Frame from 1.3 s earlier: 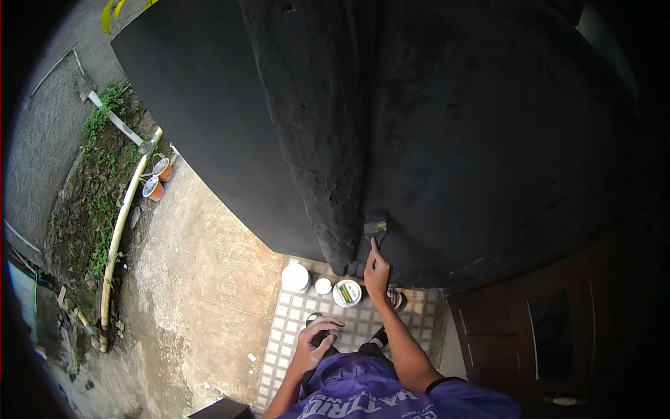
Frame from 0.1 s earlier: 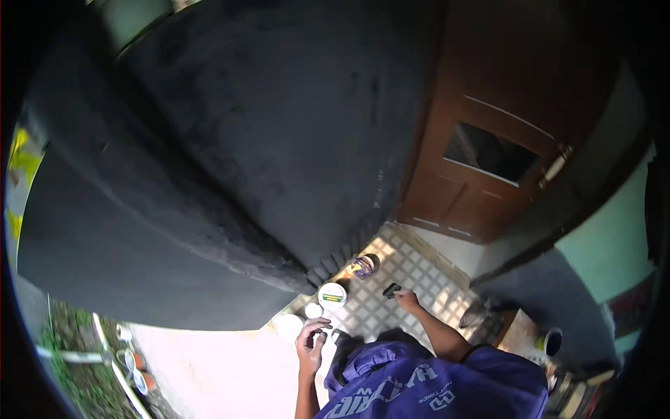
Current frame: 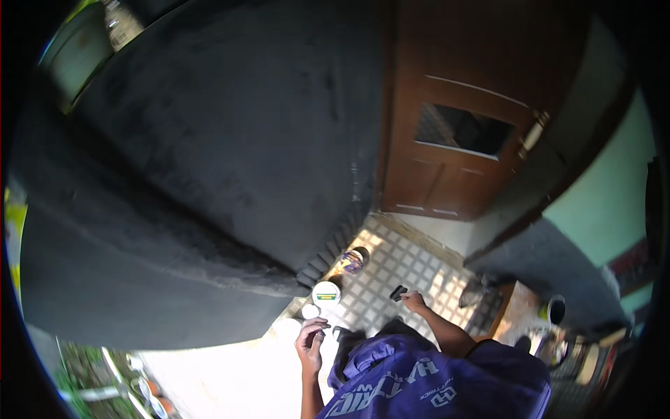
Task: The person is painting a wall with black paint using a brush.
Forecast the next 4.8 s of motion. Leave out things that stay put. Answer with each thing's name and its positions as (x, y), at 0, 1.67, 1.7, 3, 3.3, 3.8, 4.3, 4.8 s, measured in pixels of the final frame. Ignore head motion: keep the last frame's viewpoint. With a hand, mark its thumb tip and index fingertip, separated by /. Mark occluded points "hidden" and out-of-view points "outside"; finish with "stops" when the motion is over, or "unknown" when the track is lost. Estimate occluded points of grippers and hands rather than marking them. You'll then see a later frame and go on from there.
paintbrush with black bristles: (400, 293) (511, 369) (514, 366) (524, 345) (524, 350) (514, 353) (512, 348) (523, 349)
left hand: (325, 334)/(325, 327) (500, 327)/(502, 325) (498, 331)/(499, 329) (511, 332)/(510, 329) stops
right hand: (400, 296)/(399, 295) (510, 372)/(508, 372) (513, 369)/(512, 368) (517, 355)/(524, 348) (516, 362)/(522, 353) (508, 358)/(513, 355) (505, 356)/(511, 350) (516, 353)/(520, 351)

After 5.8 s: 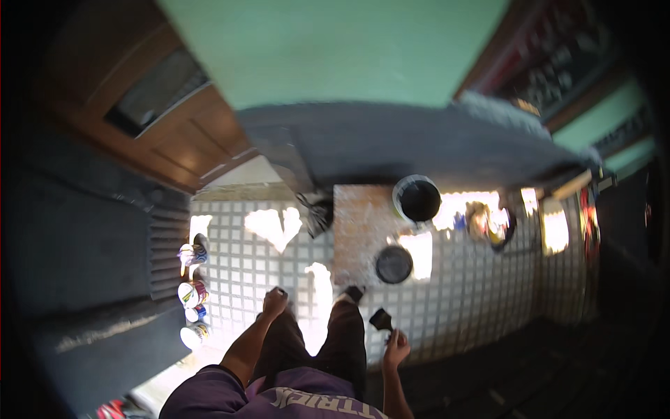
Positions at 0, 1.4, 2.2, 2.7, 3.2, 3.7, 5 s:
paintbrush with black bristles: (383, 322) (142, 267) (59, 232) hidden (91, 296) (34, 286) (26, 183)
left hand: (285, 292)/(283, 292) (196, 342)/(194, 347) (192, 303)/(193, 303) (171, 327)/(171, 328) (142, 346)/(141, 343) (142, 364)/(140, 359) (136, 349)/(135, 346)
right hand: (397, 331)/(392, 332) (145, 267)/(155, 268) (71, 238)/(63, 233) unknown

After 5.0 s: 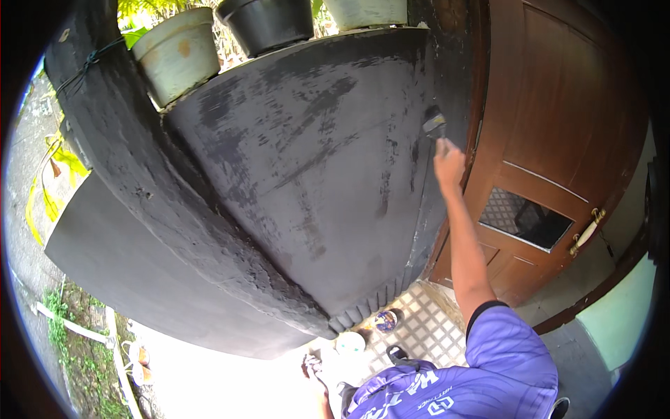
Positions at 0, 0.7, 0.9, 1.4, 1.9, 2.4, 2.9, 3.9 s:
paintbrush with black bristles: (435, 127) (424, 87) (348, 198) (340, 145) (339, 329) (326, 265) (235, 196) (290, 253)
left hand: (308, 366)/(305, 358) (327, 364)/(321, 357) (317, 357)/(311, 350) (297, 375)/(294, 366) (284, 379)/(282, 371) (282, 360)/(281, 351) (291, 358)/(291, 350) (291, 377)/(292, 370)
right hand: (442, 139)/(441, 145) (435, 106)/(436, 96) (365, 234)/(361, 214) (361, 173)/(362, 154) (351, 333)/(349, 330) (351, 258)/(350, 255) (253, 234)/(266, 227) (305, 262)/(306, 261)

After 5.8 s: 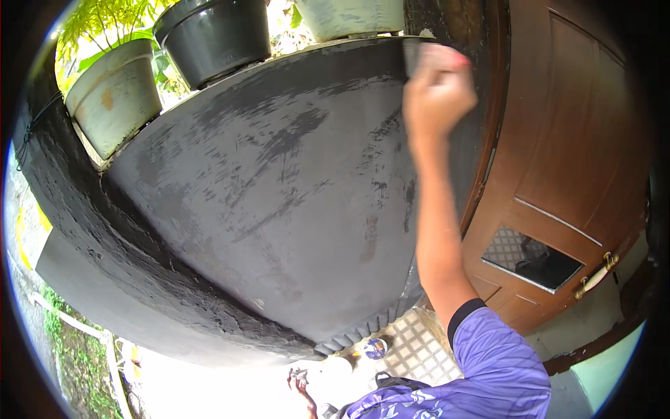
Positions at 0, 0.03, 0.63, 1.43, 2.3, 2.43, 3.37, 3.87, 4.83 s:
paintbrush with black bristles: (419, 58) (387, 55) (396, 56) (153, 200) (448, 45) (460, 53) (414, 343) (459, 152) (410, 355)
left hand: (298, 375)/(296, 368) (298, 372)/(296, 365) (310, 375)/(308, 366) (285, 394)/(284, 386) (279, 379)/(279, 370) (286, 372)/(285, 362) (313, 392)/(310, 380) (322, 387)/(316, 373) (335, 372)/(331, 360)
right hand: (423, 55)/(419, 59) (391, 53)/(389, 55) (428, 44)/(425, 49) (177, 211)/(178, 210) (472, 43)/(473, 49) (475, 48)/(477, 54) (414, 348)/(410, 346) (467, 190)/(469, 169) (411, 357)/(413, 365)

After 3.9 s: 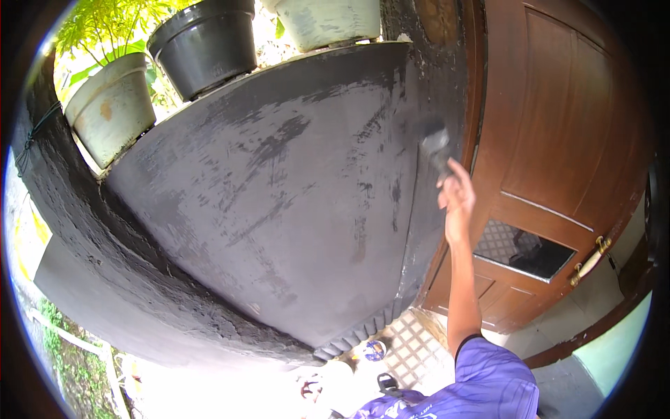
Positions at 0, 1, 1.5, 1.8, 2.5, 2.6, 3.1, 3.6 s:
paintbrush with black bristles: (438, 149) (408, 353) (426, 149) (383, 201) (352, 238) (290, 181) (327, 347) outside
left hand: (322, 388)/(316, 374) (334, 371)/(330, 360) (325, 376)/(321, 365) (328, 379)/(328, 369) (300, 393)/(296, 384) (299, 396)/(298, 389) (288, 414)/(292, 405) outside/(328, 418)
right hand: (447, 183)/(449, 164) (410, 355)/(412, 363) (436, 173)/(437, 196) (395, 222)/(392, 242) (366, 268)/(370, 241) (317, 222)/(311, 190) (332, 351)/(333, 342) outside

